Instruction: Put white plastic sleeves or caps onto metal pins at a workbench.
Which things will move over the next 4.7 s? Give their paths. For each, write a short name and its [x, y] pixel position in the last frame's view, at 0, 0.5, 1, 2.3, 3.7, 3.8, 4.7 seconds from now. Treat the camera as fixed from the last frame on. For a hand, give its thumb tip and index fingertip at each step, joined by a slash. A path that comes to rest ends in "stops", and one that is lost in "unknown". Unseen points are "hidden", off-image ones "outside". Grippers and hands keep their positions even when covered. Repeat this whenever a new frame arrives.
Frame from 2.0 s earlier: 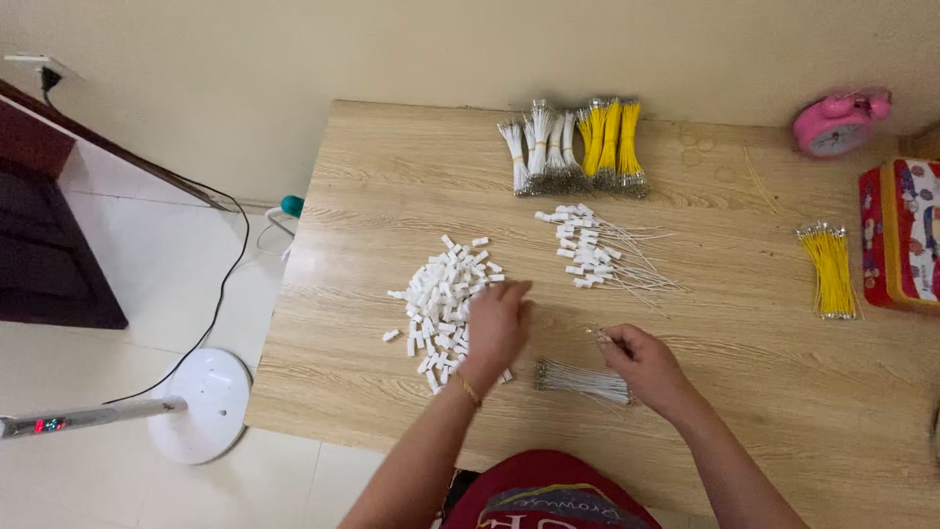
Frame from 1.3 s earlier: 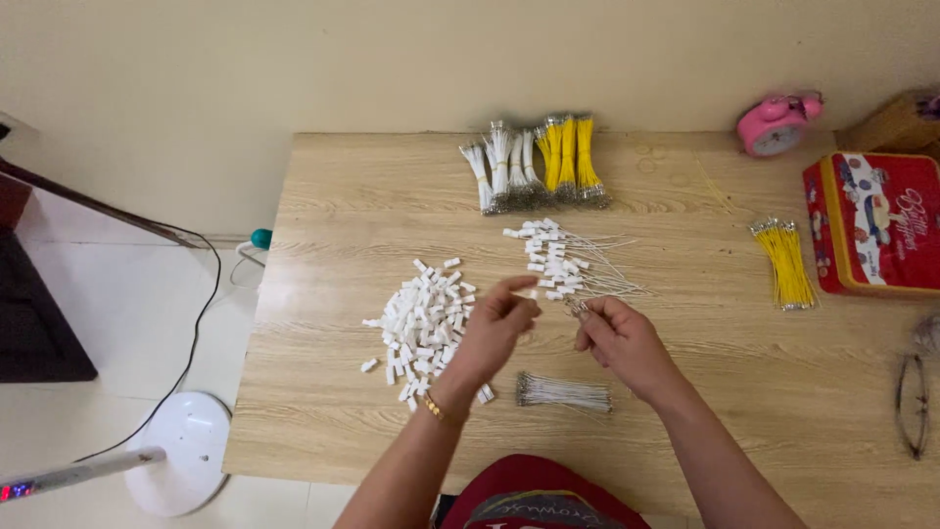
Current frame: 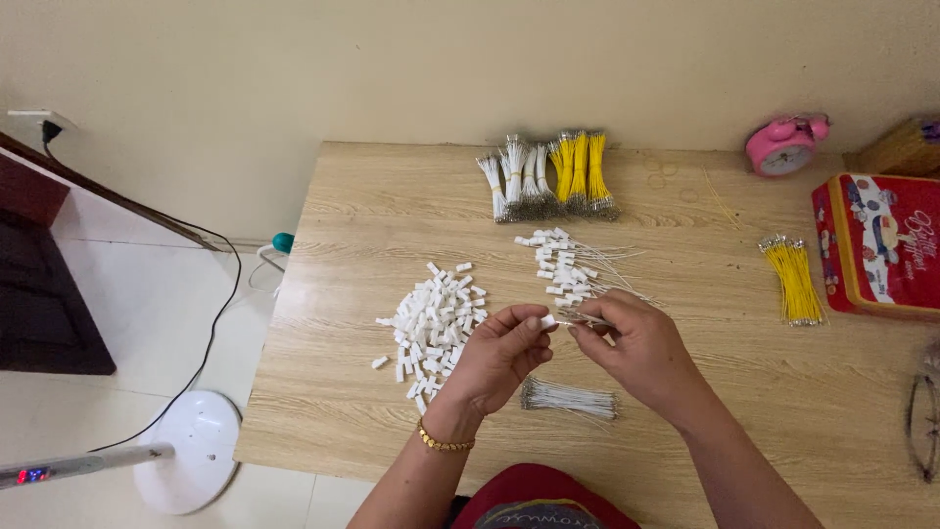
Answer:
left hand: [536, 321]/[544, 309] [531, 313]/[544, 308] [536, 316]/[546, 313] [510, 280]/[506, 279] [524, 292]/[538, 291] stops
right hand: [575, 332]/[573, 322] [581, 335]/[578, 326] [570, 332]/[571, 328] [585, 315]/[583, 312] [569, 322]/[573, 319] stops

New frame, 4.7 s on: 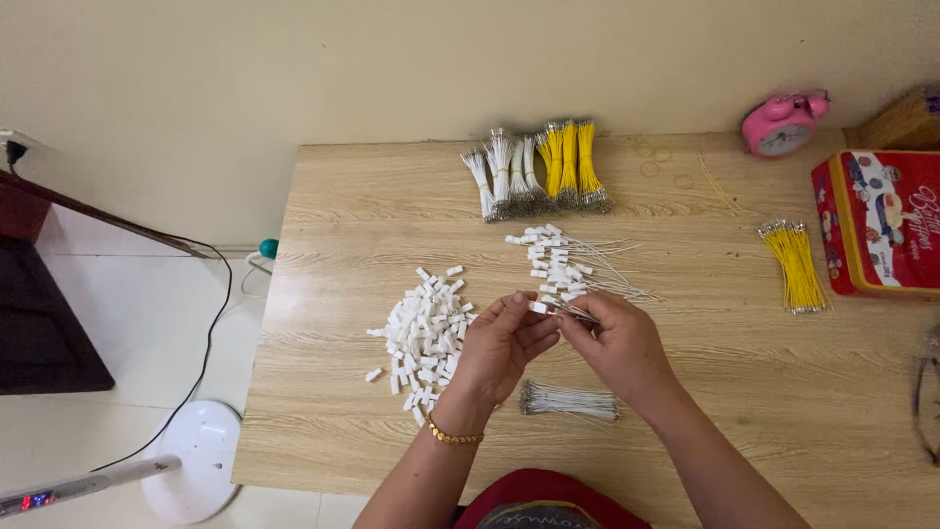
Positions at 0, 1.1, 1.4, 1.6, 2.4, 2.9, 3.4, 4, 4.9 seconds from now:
small bunch of white wires with metal pins: [579, 313] [586, 295] [591, 286] [595, 294] [582, 322] [578, 321] [569, 311] [582, 293] [579, 326]
left hand: [517, 295]/[529, 296] [460, 273]/[451, 268] [466, 268]/[461, 260] [525, 279]/[530, 264] [530, 315]/[537, 304] [531, 311]/[535, 304] [506, 292]/[496, 275] [487, 276]/[479, 267] [524, 313]/[530, 307]
right hand: [561, 323]/[565, 320] [580, 302]/[577, 296] [586, 296]/[580, 293] [578, 304]/[575, 299] [564, 329]/[565, 329] [565, 327]/[563, 332] [569, 324]/[564, 316] [576, 297]/[572, 295] [568, 334]/[567, 332]

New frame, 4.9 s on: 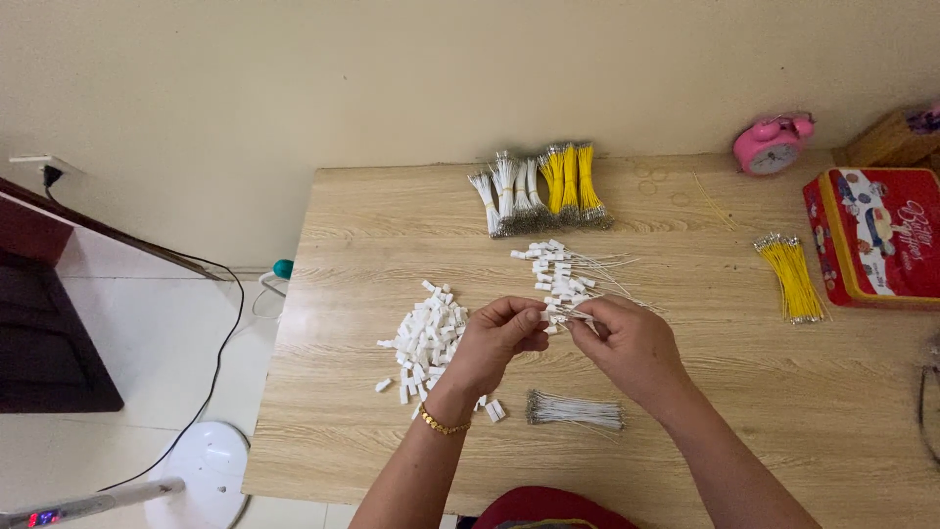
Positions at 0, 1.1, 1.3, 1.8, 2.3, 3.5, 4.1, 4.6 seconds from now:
left hand: [533, 311]/[539, 307] [515, 303]/[508, 288] [480, 313]/[476, 302] [506, 335]/[500, 324] [549, 312]/[552, 304] [526, 300]/[532, 295] [531, 305]/[533, 299] [532, 310]/[532, 309]

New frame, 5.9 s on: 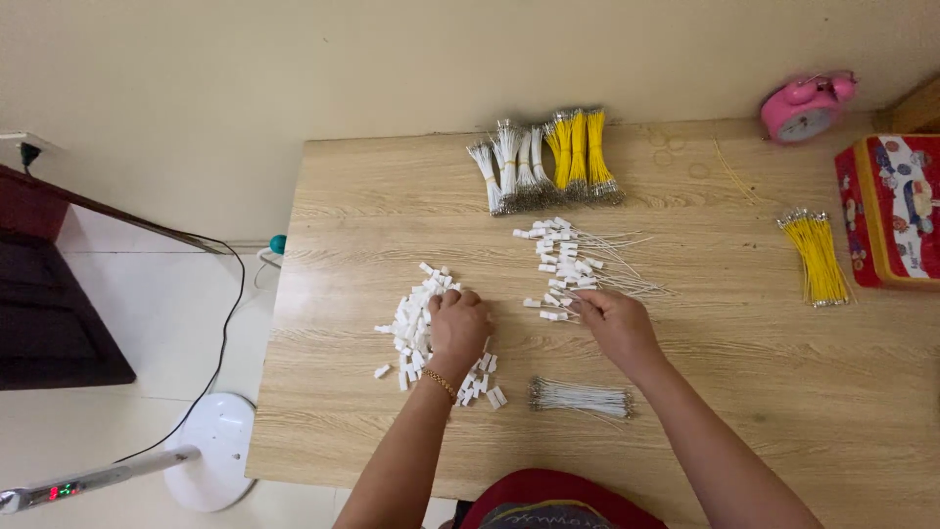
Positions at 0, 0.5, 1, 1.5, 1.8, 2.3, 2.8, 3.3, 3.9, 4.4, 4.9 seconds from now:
small bunch of white wires with metal pins: [582, 304] [594, 306] [588, 307] [596, 311] [589, 315] [578, 316] [575, 317] [571, 321] [588, 294] [585, 299] [584, 301]
left hand: [491, 318]/[485, 314] [488, 317]/[486, 315] [534, 303]/[539, 295] [531, 302]/[535, 289] [534, 302]/[536, 292] [535, 304]/[539, 287] [537, 306]/[542, 292] [541, 315]/[542, 301] [494, 307]/[490, 300] [531, 285]/[534, 264] [535, 294]/[534, 273]
right hand: [583, 310]/[575, 300] [575, 316]/[579, 309] [574, 315]/[571, 312] [575, 327]/[576, 318] [568, 325]/[573, 317] [568, 323]/[568, 317] [565, 322]/[569, 316] [567, 327]/[565, 324] [584, 303]/[575, 289] [572, 311]/[571, 302] [573, 308]/[579, 306]

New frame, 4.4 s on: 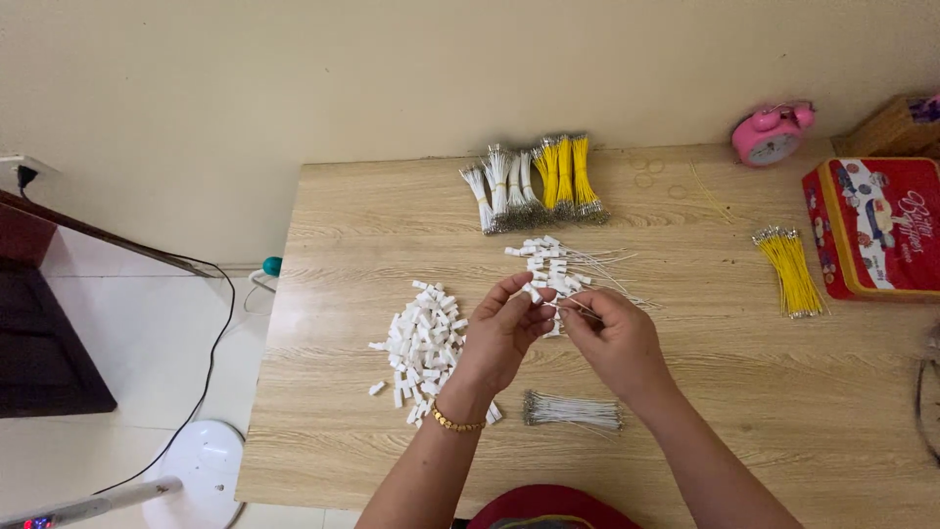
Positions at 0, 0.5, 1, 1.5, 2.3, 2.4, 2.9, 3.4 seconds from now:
small bunch of white wires with metal pins: [577, 307] [576, 310] [566, 309] [568, 325] hidden hidden hidden hidden
white plastic sleeve: [532, 294] [536, 299] [541, 302] [526, 313] hidden hidden hidden hidden
white plastic sleeve: hidden hidden hidden hidden [524, 296] [529, 299] [534, 303] [540, 307]
left hand: [525, 295]/[529, 276] [530, 303]/[528, 283] [533, 308]/[533, 294] [479, 322]/[480, 305] [525, 300]/[522, 281] [518, 298]/[524, 285] [521, 302]/[523, 291] [529, 309]/[529, 298]

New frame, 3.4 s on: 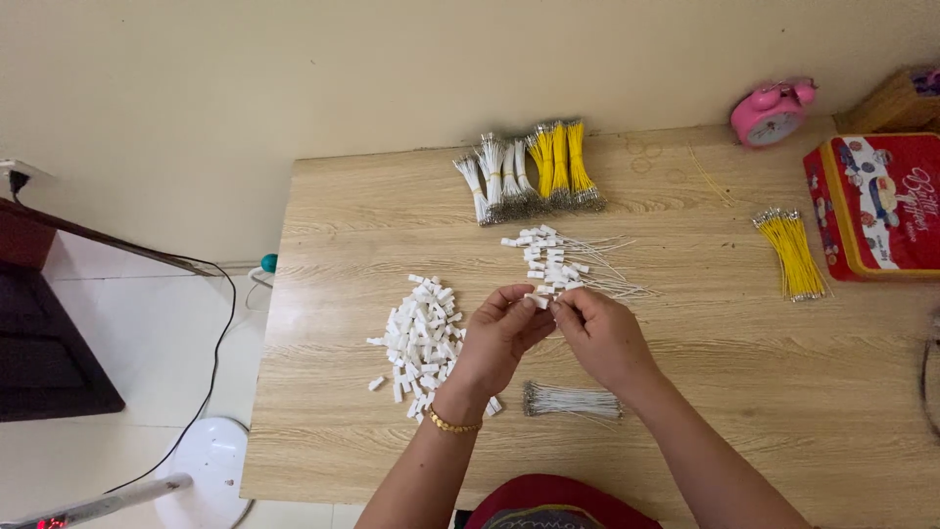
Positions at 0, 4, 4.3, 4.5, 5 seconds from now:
white plastic sleeve: [538, 300] [519, 344] stops
small bunch of white wires with metal pins: hidden hidden hidden [542, 383] [540, 364]
left hand: [526, 302]/[526, 290] [414, 513]/[419, 507] unknown
right hand: [558, 309]/[557, 319] [691, 428]/[692, 399] [561, 399]/[559, 375] [545, 395]/[547, 381] [543, 370]/[539, 369]

